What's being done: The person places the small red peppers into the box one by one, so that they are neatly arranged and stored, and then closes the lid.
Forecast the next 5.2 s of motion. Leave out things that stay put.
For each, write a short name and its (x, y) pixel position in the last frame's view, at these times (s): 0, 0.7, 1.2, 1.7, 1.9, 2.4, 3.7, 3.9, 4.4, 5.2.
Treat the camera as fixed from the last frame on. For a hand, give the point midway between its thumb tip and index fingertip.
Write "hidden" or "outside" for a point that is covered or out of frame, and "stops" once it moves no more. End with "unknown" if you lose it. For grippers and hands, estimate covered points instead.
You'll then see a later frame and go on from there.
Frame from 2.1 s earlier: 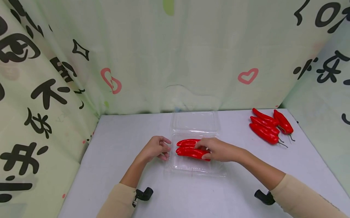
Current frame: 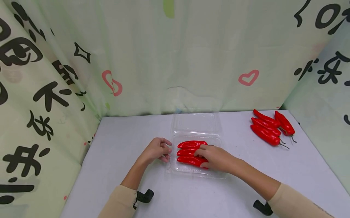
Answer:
right hand: (202, 161) (202, 161) (202, 161) (203, 161) (204, 159) (213, 150) (261, 134) (264, 135) (266, 137) (265, 139)

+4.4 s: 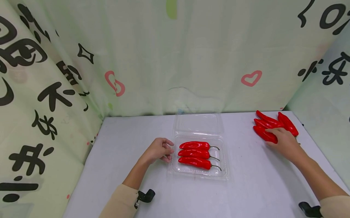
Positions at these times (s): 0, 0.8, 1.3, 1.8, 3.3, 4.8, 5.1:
small red pepper: (267, 136) (266, 136) (265, 137) (265, 136) (257, 135) (231, 137) (222, 139)
right hand: (269, 138) (268, 140) (268, 140) (268, 140) (261, 138) (237, 140) (230, 142)

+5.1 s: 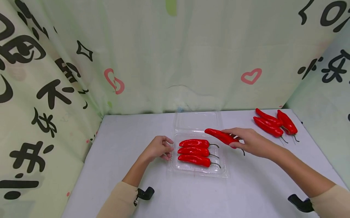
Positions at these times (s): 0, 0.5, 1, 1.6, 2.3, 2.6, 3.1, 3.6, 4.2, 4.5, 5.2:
small red pepper: (222, 137) (208, 142) (199, 151) (195, 160) (193, 166) stops
right hand: (229, 140) (217, 144) (208, 152) (203, 160) (201, 164) (201, 165) (201, 166) (200, 167) (200, 167) (200, 166) (211, 154)

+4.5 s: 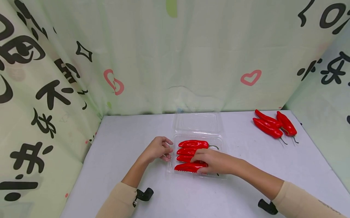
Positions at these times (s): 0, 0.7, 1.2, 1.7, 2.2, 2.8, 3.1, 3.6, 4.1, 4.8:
right hand: (199, 167) (210, 155) (224, 146) (241, 137) (254, 132) (268, 128) (270, 128) (272, 128) (274, 130) (274, 131)

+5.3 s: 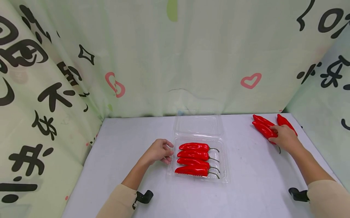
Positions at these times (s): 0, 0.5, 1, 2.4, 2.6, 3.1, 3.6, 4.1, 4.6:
small red pepper: (265, 131) (265, 132) (265, 132) (254, 130) (250, 130) (239, 129) (225, 131) (217, 134) (209, 136)
right hand: (274, 135) (272, 136) (272, 136) (260, 134) (256, 133) (246, 133) (233, 134) (225, 136) (217, 137)

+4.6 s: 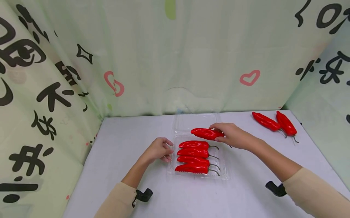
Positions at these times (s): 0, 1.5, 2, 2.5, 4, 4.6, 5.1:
small red pepper: (208, 134) (195, 141) stops
right hand: (216, 135) (204, 141) (203, 141) (202, 141) (226, 132) (246, 128) (259, 123)

